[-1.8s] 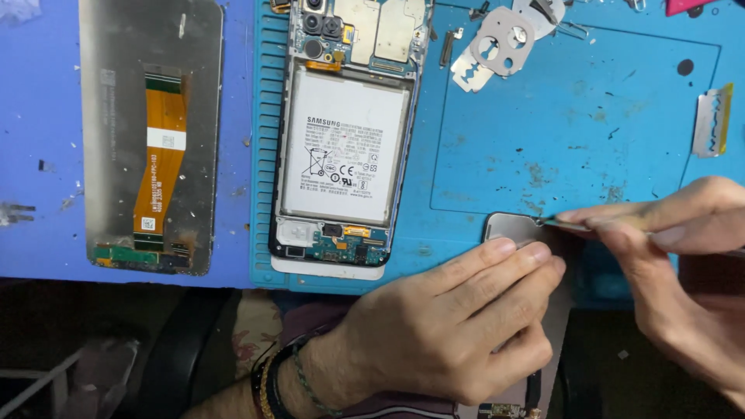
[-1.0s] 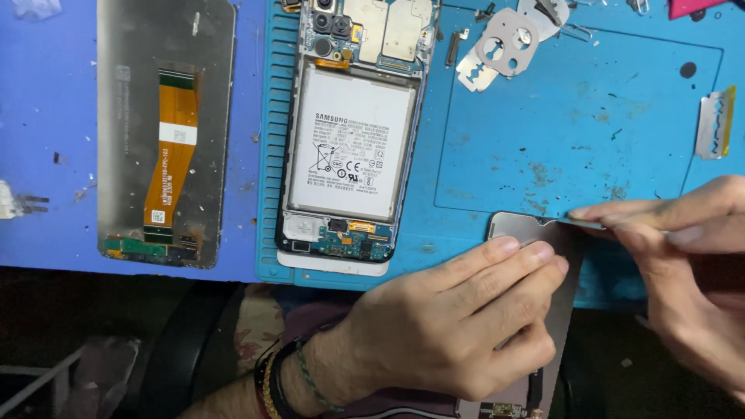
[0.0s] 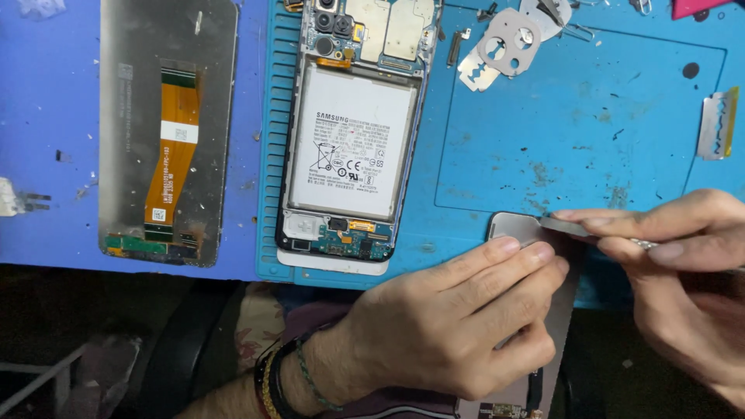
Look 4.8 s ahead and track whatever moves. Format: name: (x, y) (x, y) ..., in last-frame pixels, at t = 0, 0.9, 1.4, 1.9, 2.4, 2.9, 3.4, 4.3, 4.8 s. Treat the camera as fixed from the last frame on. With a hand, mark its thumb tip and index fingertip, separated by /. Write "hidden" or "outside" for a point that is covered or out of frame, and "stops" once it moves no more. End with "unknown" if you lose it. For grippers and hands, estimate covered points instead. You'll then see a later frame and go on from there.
phone display panel with black flex cable: (521, 320) (518, 322) (531, 333) (550, 310) (539, 301) (530, 298) stops
metal precision knife: (654, 248) (649, 229) (713, 228) (712, 229) (695, 219) (680, 230) (677, 229) (688, 227) (685, 224)
left hand: (539, 302)/(517, 315) (534, 302)/(518, 313) (548, 343)/(543, 334) (540, 301)/(593, 279) (527, 297)/(569, 277) (534, 285)/(553, 278) (531, 289)/(555, 277) stops
right hand: (616, 233)/(617, 253) (603, 219)/(635, 211) (702, 212)/(677, 215) (656, 225)/(713, 199) (638, 214)/(694, 190) (637, 220)/(666, 213) (618, 208)/(645, 230) (629, 213)/(685, 199) (624, 206)/(629, 238)

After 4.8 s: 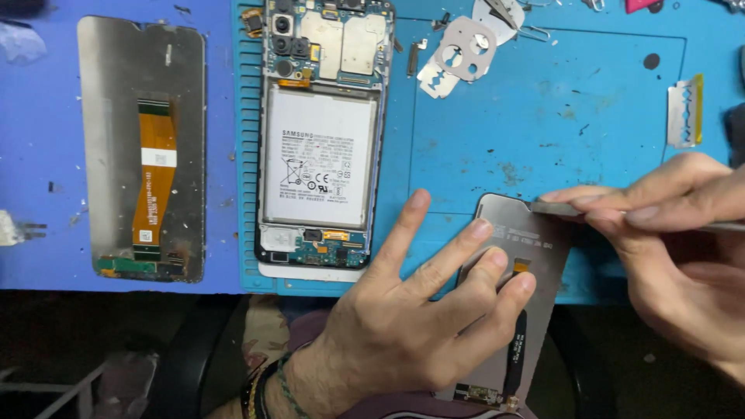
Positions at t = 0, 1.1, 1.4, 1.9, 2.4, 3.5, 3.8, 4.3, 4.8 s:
metal precision knife: (652, 220) (655, 223) (650, 229) (645, 225) (645, 225) (662, 245) (639, 241) (640, 262) (650, 266)
left hand: (507, 290)/(525, 280) (508, 289)/(525, 278) (507, 290)/(523, 279) (506, 293)/(520, 280) (505, 291)/(522, 281) (502, 268)/(522, 279) (510, 281)/(517, 291) (507, 276)/(509, 283) (505, 274)/(506, 284)
right hand: (594, 205)/(601, 236) (597, 205)/(614, 230) (589, 215)/(596, 240) (581, 203)/(587, 232) (581, 204)/(585, 235) (610, 236)/(624, 239) (603, 241)/(620, 233) (606, 252)/(582, 249) (646, 262)/(601, 246)

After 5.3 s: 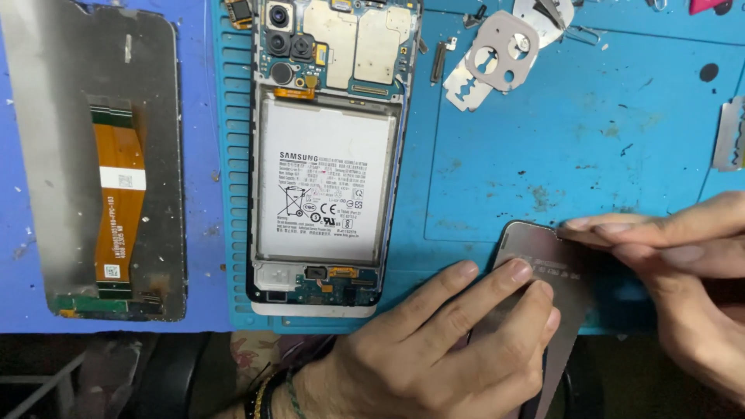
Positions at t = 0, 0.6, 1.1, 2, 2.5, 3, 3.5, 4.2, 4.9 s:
metal precision knife: (675, 262) (663, 264) (671, 262) (654, 250) (672, 258) (664, 254) (653, 259) (672, 266) (656, 272)
right hand: (633, 236)/(621, 240) (605, 236)/(597, 241) (628, 236)/(640, 249) (579, 239)/(582, 261) (621, 235)/(615, 245) (596, 227)/(617, 257) (580, 244)/(619, 243) (619, 250)/(633, 261) (596, 245)/(599, 258)

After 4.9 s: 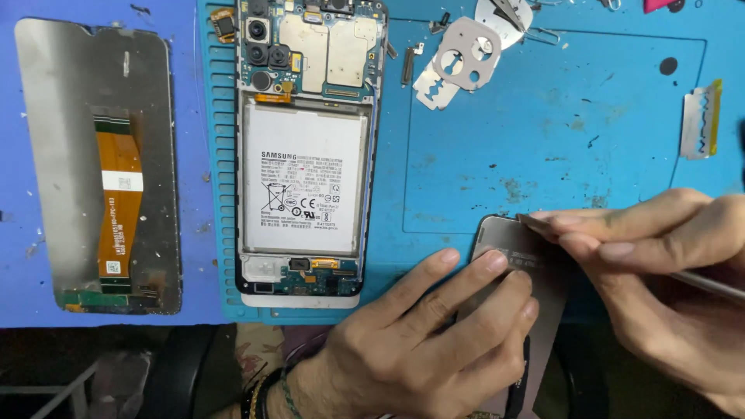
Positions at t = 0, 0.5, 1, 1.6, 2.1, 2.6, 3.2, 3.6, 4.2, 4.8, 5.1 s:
metal precision knife: (638, 262) (631, 264) (645, 269) (639, 260) (658, 263) (636, 258) (656, 259) (660, 253) (669, 240) (636, 228) (647, 231)
left hand: (518, 305)/(514, 314) (511, 308)/(514, 311) (510, 306)/(518, 311) (514, 307)/(516, 310) (518, 308)/(515, 314) (511, 304)/(506, 317) (517, 305)/(514, 318) (512, 312)/(523, 316) (512, 314)/(540, 314) (512, 312)/(517, 315) (513, 314)/(516, 314)
right hand: (581, 239)/(584, 250) (573, 254)/(592, 251) (569, 273)/(574, 264) (570, 251)/(580, 237) (594, 246)/(585, 238) (572, 244)/(587, 249) (601, 241)/(604, 242) (597, 236)/(621, 235) (599, 234)/(647, 211) (585, 234)/(604, 220) (569, 230)/(599, 221)

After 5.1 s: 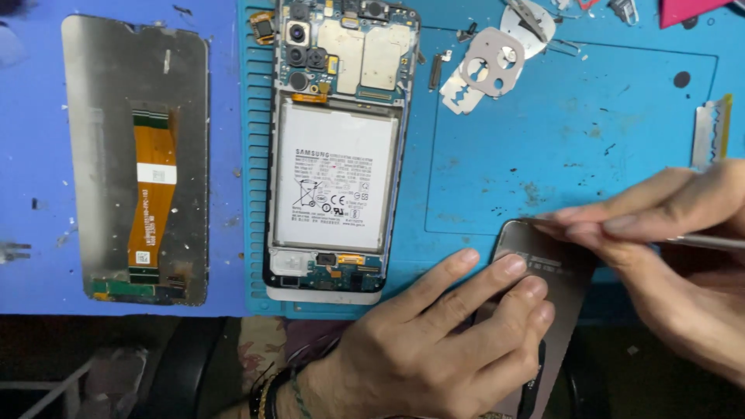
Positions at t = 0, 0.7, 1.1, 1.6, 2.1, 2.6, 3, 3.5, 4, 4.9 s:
phone display panel with black flex cable: (523, 332) (519, 337) (540, 343) (531, 321) (570, 288) (583, 285) (521, 284) (505, 294) (507, 287) (516, 285)
metal precision knife: (656, 237) (636, 241) (732, 238) outside outside outside outside (707, 306) (723, 293) (724, 291)
left hand: (529, 313)/(532, 313) (524, 314)/(537, 313) (526, 343)/(524, 353) (501, 388)/(513, 349) (517, 364)/(558, 345) (665, 328)/(717, 291) (593, 307)/(625, 287) (606, 327)/(617, 279) (589, 303)/(620, 275) (603, 320)/(629, 276)
right hand: (581, 236)/(611, 227) (580, 239)/(601, 228) (692, 225)/(703, 209) outside outside (726, 248)/outside (687, 282)/(735, 261) (643, 287)/(654, 280) (661, 263)/(663, 255) (660, 247)/(679, 269)

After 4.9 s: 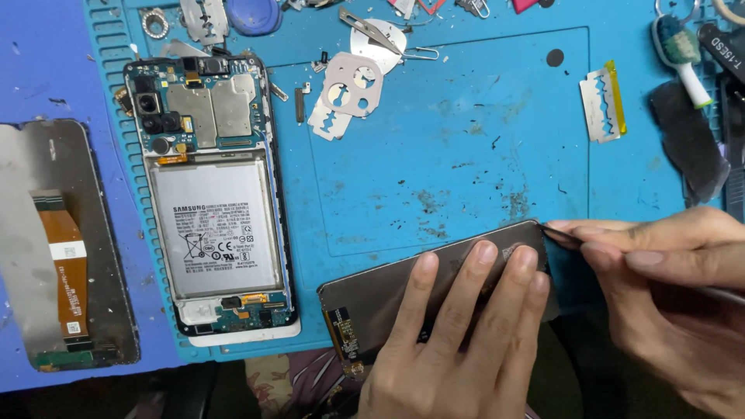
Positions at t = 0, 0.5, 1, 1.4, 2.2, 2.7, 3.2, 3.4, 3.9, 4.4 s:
phone display panel with black flex cable: (438, 300) (439, 301) (439, 301) (441, 299) (436, 287) (437, 288) (433, 289) (433, 286) stops
metal precision knife: (663, 276) (646, 289) (647, 286) (669, 280) (677, 279) (667, 273) (681, 267) (668, 254) (674, 256) (684, 253)
left hand: (525, 327)/(543, 278) (523, 303)/(543, 276) (522, 309)/(543, 279) (524, 341)/(548, 283) (529, 318)/(541, 286) (538, 313)/(539, 285) stops
right hand: (596, 236)/(616, 257) (584, 263)/(603, 262) (588, 255)/(594, 254) (597, 247)/(602, 247) (608, 247)/(627, 255) (607, 258)/(596, 243) (610, 248)/(607, 243) (596, 252)/(618, 225) (610, 242)/(602, 243) (616, 250)/(592, 234)

